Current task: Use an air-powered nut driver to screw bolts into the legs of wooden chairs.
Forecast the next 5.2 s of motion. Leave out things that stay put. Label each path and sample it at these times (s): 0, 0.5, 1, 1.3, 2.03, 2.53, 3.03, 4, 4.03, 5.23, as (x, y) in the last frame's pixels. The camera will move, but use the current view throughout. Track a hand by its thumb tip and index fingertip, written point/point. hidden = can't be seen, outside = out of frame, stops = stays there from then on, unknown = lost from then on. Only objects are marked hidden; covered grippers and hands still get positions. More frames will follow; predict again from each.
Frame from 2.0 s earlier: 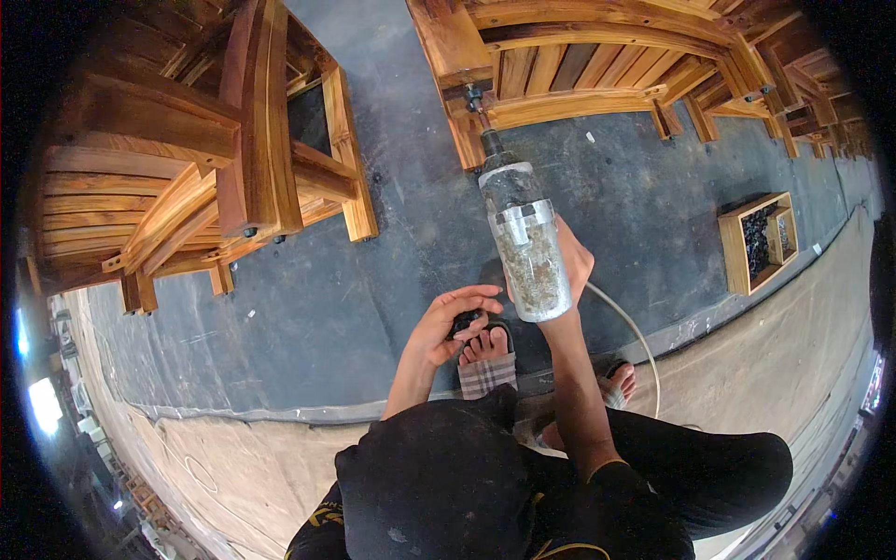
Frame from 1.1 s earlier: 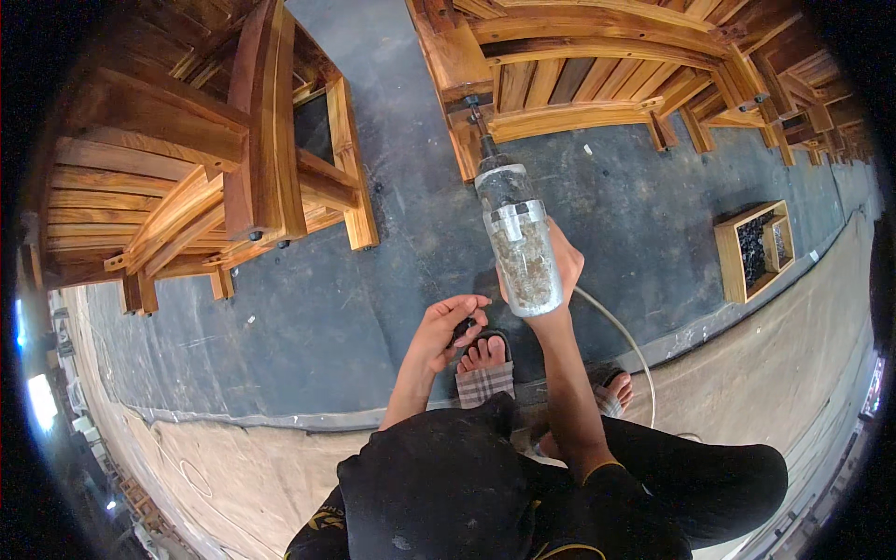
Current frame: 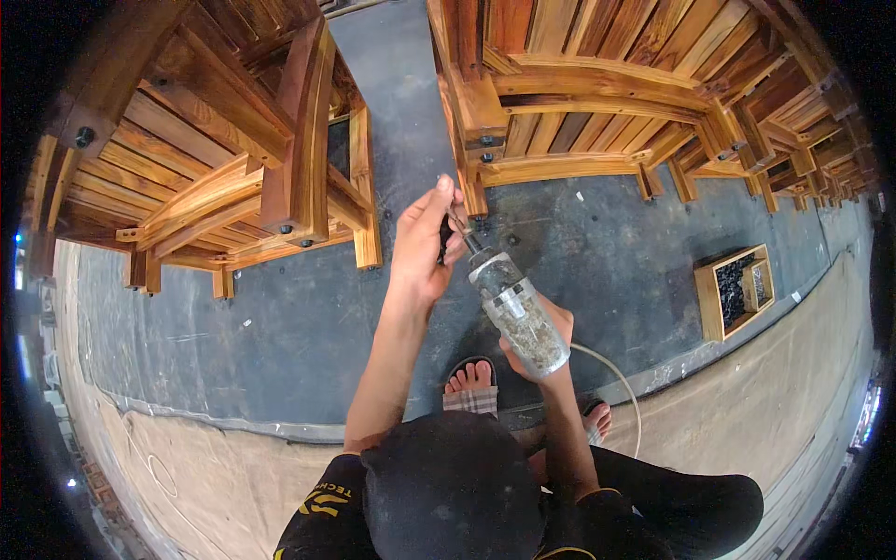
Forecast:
silver air-powered nut driver: (515, 311) (538, 297) (575, 279) (567, 273) (556, 294) (580, 303) (574, 294) (655, 150) (659, 148) (716, 136)
handful of black bolts: (445, 235) (463, 238) (464, 247) (465, 252) (466, 264) (469, 190) (453, 196) (494, 5) (491, 6) hidden
left hand: (443, 183)/(458, 204) (467, 189)/(491, 197) (468, 350)/(477, 354) (456, 335)/(466, 343) (470, 223)/(488, 237) (461, 134)/(493, 156) (493, 142)/(501, 163) outside outside (507, 338)/(513, 341)
right hand: (495, 328)/(510, 302) (511, 318)/(522, 299) (538, 304)/(550, 287) (534, 299)/(546, 281) (527, 315)/(536, 294) (541, 324)/(547, 318) (544, 325)/(548, 314) (613, 196)/(633, 164) (615, 190)/(638, 158) (646, 208)/(684, 150)

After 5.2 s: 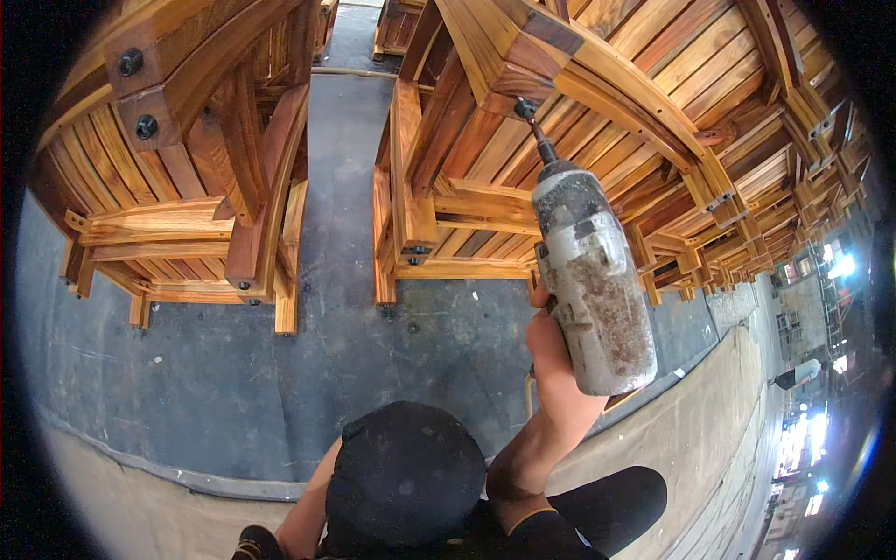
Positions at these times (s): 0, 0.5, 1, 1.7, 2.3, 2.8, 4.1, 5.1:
silver air-powered nut driver: (591, 274) (582, 268) (564, 255) (577, 258) (585, 253) (582, 255) (535, 324) (460, 364)
handful of black bolts: hidden hidden hidden (380, 395) (382, 403) (374, 405) (375, 378) (403, 291)
black round-headed bolt: (524, 108) (521, 110) (505, 94) (521, 103) (523, 97) (520, 98) stops
left hand: (411, 412)/(415, 415) (351, 391)/(358, 396) (373, 391)/(372, 398) (384, 374)/(392, 385) (383, 385)/(395, 389) (380, 386)/(391, 391) (384, 343)/(394, 359) (420, 243)/(434, 259)
right hand: (539, 316)/(568, 283) (528, 317)/(552, 278) (521, 304)/(548, 260) (525, 300)/(549, 273) (538, 303)/(552, 267) (511, 303)/(553, 272) (489, 364)/(516, 316) (437, 395)/(450, 359)

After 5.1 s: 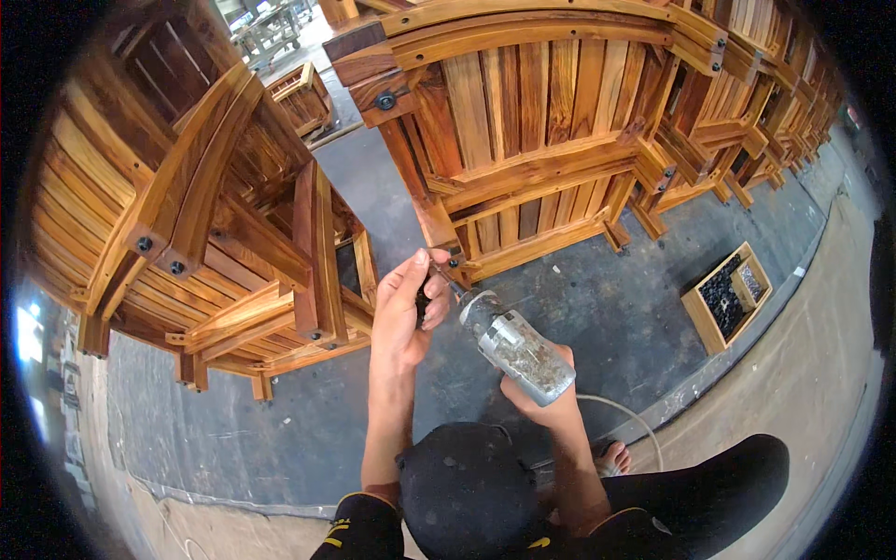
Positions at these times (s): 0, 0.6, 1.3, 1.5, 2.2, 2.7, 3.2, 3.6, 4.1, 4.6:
silver air-powered nut driver: (514, 346) (511, 321) (506, 226) (514, 218) (513, 222) (507, 221) (497, 219) (495, 216) (504, 289) (510, 357)
handful of black bolts: (423, 298) (383, 297) (477, 390) (479, 388) (496, 388) (490, 390) (479, 398) (469, 398) (457, 380) (423, 303)
left hand: (418, 252)/(441, 260) (378, 254)/(394, 255) (482, 358)/(494, 364) (483, 356)/(496, 362) (502, 360)/(513, 365) (498, 360)/(510, 365) (485, 370)/(497, 379) (475, 367)/(487, 377) (457, 343)/(473, 356) (412, 253)/(430, 267)
right hand: (499, 383)/(503, 344) (487, 353)/(499, 312) (477, 270)/(477, 269) (481, 268)/(480, 266) (492, 273)/(488, 262) (486, 277)/(484, 252) (470, 281)/(485, 228) (475, 273)/(471, 241) (485, 333)/(496, 292) (500, 388)/(503, 350)

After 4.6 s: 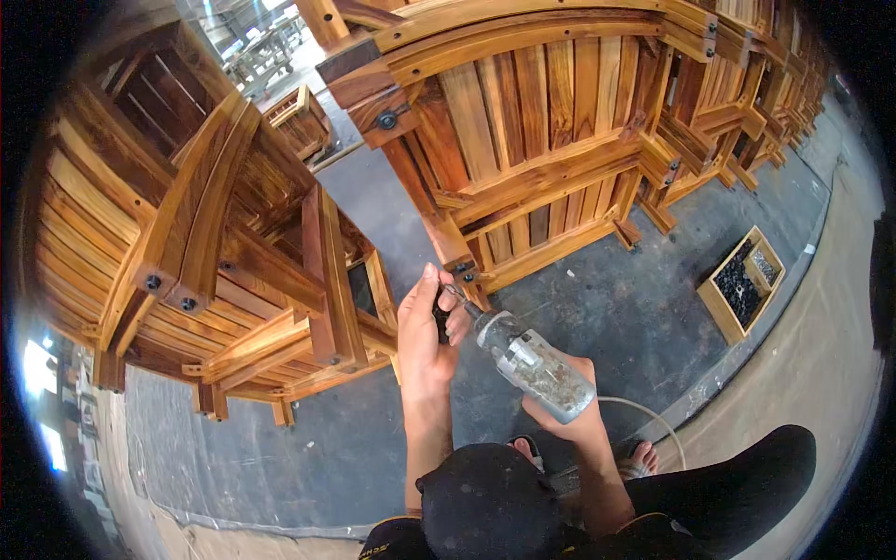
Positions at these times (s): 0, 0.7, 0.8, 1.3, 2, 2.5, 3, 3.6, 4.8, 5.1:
silver air-powered nut driver: (532, 365) (537, 357) (543, 357) (553, 354) (544, 362) (542, 362) (550, 359) (550, 252) (539, 179) (545, 179)
handful of black bolts: (441, 318) (456, 350) (461, 370) (459, 325) (432, 302) (439, 306) (442, 314) (415, 227) (412, 168) (417, 167)
black round-headed bolt: hidden hidden hidden hidden hidden hidden hidden (414, 122) (381, 75) (383, 71)
left hand: (426, 267)/(446, 280) (449, 314)/(473, 313) (453, 338)/(476, 338) (453, 294)/(472, 298) (423, 265)/(447, 273) (433, 258)/(455, 278) (446, 266)/(462, 278) (403, 142)/(436, 120) (384, 88)/(408, 64) (389, 86)/(411, 60)
right hand: (524, 397)/(525, 359) (524, 384)/(528, 352) (526, 385)/(531, 352) (536, 373)/(533, 365) (531, 391)/(536, 359) (531, 395)/(534, 360) (539, 396)/(540, 354) (530, 296)/(536, 252) (521, 243)/(523, 196) (523, 244)/(524, 195)

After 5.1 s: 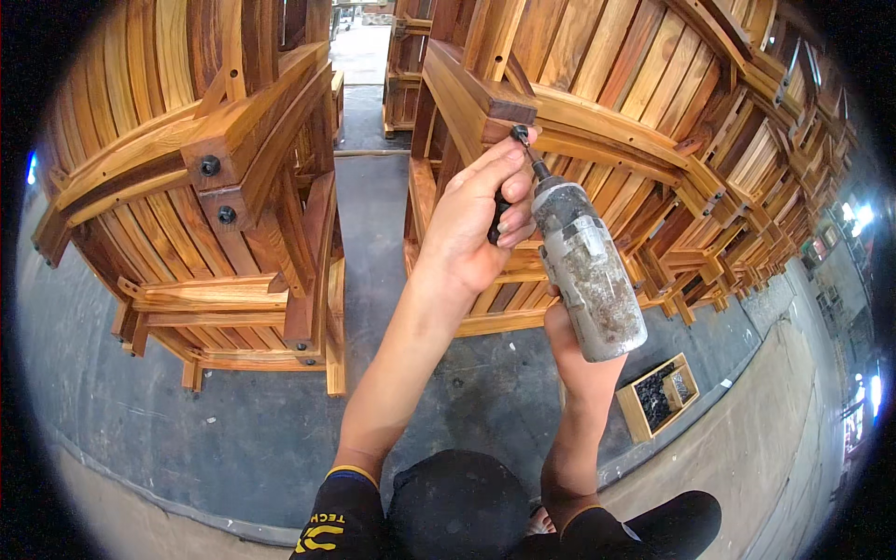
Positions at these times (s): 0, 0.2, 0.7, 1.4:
silver air-powered nut driver: (587, 267) (584, 268) (591, 270) (613, 262)
left hand: (520, 148)/(535, 136) (519, 148)/(534, 135) (516, 154)/(535, 141) (519, 267)/(536, 263)
right hand: (552, 306)/(567, 272) (549, 305)/(565, 271) (556, 307)/(569, 277) (572, 312)/(577, 279)

